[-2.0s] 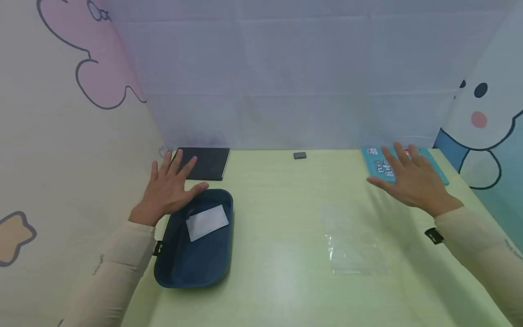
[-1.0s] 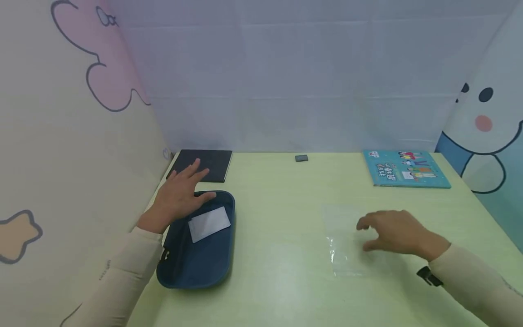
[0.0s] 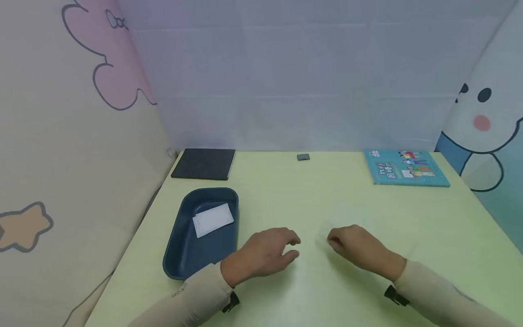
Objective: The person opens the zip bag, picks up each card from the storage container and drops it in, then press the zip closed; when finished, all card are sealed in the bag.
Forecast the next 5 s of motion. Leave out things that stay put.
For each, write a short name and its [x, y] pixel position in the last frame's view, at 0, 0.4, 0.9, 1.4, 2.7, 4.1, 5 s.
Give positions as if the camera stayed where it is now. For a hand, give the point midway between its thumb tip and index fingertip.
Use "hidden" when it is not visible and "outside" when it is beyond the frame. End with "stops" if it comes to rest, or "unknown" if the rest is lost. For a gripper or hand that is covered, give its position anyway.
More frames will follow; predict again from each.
clear plastic zip bag: [343, 227] [315, 234] [314, 224] [310, 214] [306, 206] [310, 207] [312, 201]
left hand: [296, 246] [318, 242] [312, 223] [309, 209] [305, 197] [299, 202] [302, 195]
right hand: [330, 245] [311, 227] [311, 210] [309, 202] [305, 195] [316, 197] [321, 195]

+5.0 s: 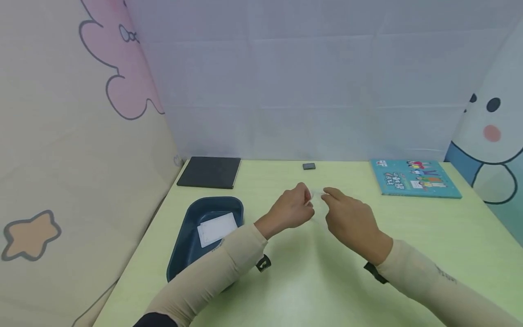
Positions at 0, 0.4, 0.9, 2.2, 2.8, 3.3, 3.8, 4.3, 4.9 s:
clear plastic zip bag: [318, 211] [316, 211] [317, 220] [332, 221] [335, 218] stops
white paper card: [218, 228] [218, 228] [218, 228] [218, 228] [218, 228] [221, 227] [220, 226] [219, 216] [243, 208]
left hand: [308, 205] [308, 206] [305, 218] [248, 199] [220, 222] [215, 235] [213, 233] [211, 222] [237, 209]
right hand: [327, 205] [321, 211] [320, 216] [323, 212] [329, 210] stops

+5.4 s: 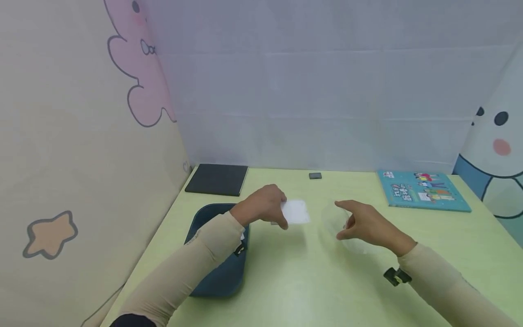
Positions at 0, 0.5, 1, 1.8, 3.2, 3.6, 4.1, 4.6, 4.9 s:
white paper card: [293, 213] [318, 222] [324, 222] [328, 220] [338, 231] [338, 228] [339, 228] [340, 227] [343, 226]
left hand: [285, 218] [306, 228] [309, 226] [320, 224] [299, 220] [268, 215] [242, 218] [227, 237] [225, 238]

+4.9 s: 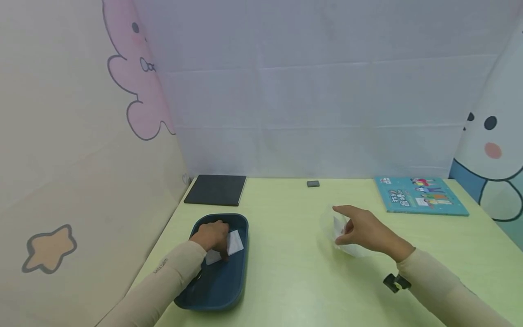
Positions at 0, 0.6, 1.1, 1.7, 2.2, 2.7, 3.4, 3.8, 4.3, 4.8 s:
white paper card: [228, 244] [230, 236] [230, 233] [228, 234] [230, 219] [264, 207] [313, 215] [324, 220] [330, 222] [329, 223]
left hand: [225, 248] [225, 242] [226, 237] [222, 239] [226, 219] [257, 211] [301, 220] [310, 225] [317, 225] [313, 227]

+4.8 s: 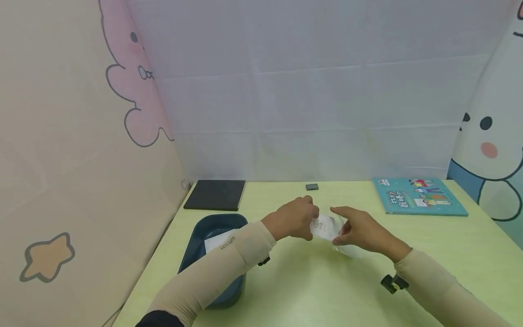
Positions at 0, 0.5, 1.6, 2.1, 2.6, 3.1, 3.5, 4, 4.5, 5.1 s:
white paper card: [324, 226] [328, 227] [337, 232] hidden hidden hidden hidden hidden hidden hidden
white paper card: [221, 241] [221, 241] [221, 241] [221, 241] [221, 241] [221, 241] [231, 248] [230, 246] [229, 247] [225, 242]
left hand: [311, 230] [319, 232] [319, 231] [285, 228] [255, 233] [236, 229] [228, 244] [219, 251] [218, 252] [216, 243]

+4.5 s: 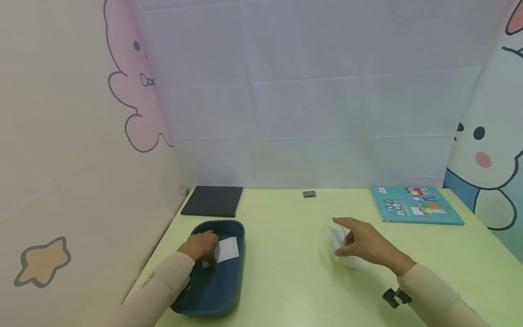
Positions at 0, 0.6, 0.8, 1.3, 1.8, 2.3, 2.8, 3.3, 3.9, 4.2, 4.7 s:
white paper card: [223, 250] [218, 244] [217, 239] [228, 229] [254, 223] [281, 225] [311, 232] [317, 237] [322, 239] [325, 239] [325, 235]
left hand: [214, 258] [212, 250] [213, 242] [225, 232] [251, 226] [278, 228] [302, 237] [303, 240] [307, 241] [315, 245] [312, 244]

